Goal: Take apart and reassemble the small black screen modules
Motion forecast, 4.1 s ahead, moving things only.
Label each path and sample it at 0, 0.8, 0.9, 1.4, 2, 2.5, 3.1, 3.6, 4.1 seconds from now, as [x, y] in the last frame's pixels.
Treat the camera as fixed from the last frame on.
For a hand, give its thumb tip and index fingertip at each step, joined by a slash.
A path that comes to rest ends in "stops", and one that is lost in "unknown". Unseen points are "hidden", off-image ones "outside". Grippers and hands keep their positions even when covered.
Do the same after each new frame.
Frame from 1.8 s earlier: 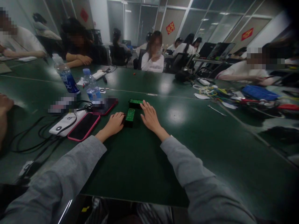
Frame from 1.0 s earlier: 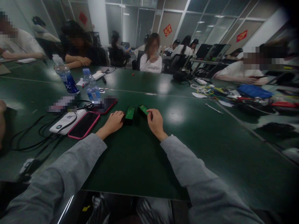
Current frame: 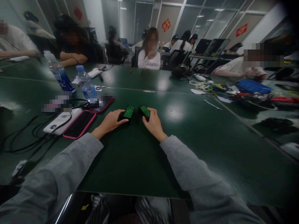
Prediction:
green circuit board with small screen: [145, 111] [144, 110] [144, 110] [146, 110] [149, 110] [151, 110] [153, 108] [155, 107] [156, 108]
black plastic module case: [143, 113] [142, 112] [142, 112] [144, 112] [153, 108] [157, 108] [158, 106] [158, 110] [159, 109]
right hand: [144, 117]/[146, 108] [144, 117]/[145, 109] [144, 117]/[145, 109] [146, 117]/[146, 109] [153, 115]/[152, 108] [155, 111]/[160, 107] [157, 115]/[151, 109] [153, 112]/[159, 104] [156, 114]/[162, 105]

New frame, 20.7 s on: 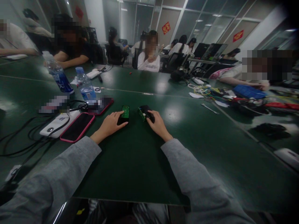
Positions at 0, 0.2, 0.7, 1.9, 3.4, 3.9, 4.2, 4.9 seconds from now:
green circuit board with small screen: [142, 114] [141, 114] [150, 107] [173, 107] hidden hidden [143, 114] [143, 114]
black plastic module case: [146, 113] [147, 112] [149, 112] [166, 106] [146, 112] [145, 113] [174, 96] [159, 110]
right hand: [148, 119]/[147, 111] [148, 118]/[147, 111] [158, 110]/[154, 110] [175, 108]/[169, 107] [150, 120]/[144, 111] [144, 119]/[147, 109] [167, 105]/[179, 94] [150, 115]/[153, 105]

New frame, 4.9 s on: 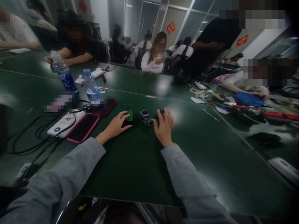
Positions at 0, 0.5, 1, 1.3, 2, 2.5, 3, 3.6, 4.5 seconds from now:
green circuit board with small screen: [146, 118] [162, 113] [164, 115] [164, 115] [164, 115] [164, 115] [164, 115] [164, 115] [156, 114]
black plastic module case: [162, 114] [176, 116] stops
green circuit board with small screen: [129, 114] [129, 112] [132, 111] [136, 112] [144, 114] stops
black plastic module case: [128, 122] [127, 121] [131, 116] [142, 113] [149, 107] [131, 114] stops
left hand: [131, 126]/[131, 115] [129, 123]/[129, 112] [130, 125]/[134, 117] [127, 125]/[131, 128] [121, 121]/[121, 127] [120, 120]/[119, 125] [138, 135]/[137, 139] [140, 121]/[143, 118] [139, 121]/[144, 117]
right hand: [154, 120]/[157, 110] [152, 119]/[151, 112] [135, 114]/[138, 112] [140, 120]/[142, 112] [146, 117]/[152, 106] [134, 121]/[139, 110] [153, 125]/[150, 129] [144, 124]/[142, 115] [153, 119]/[154, 111]

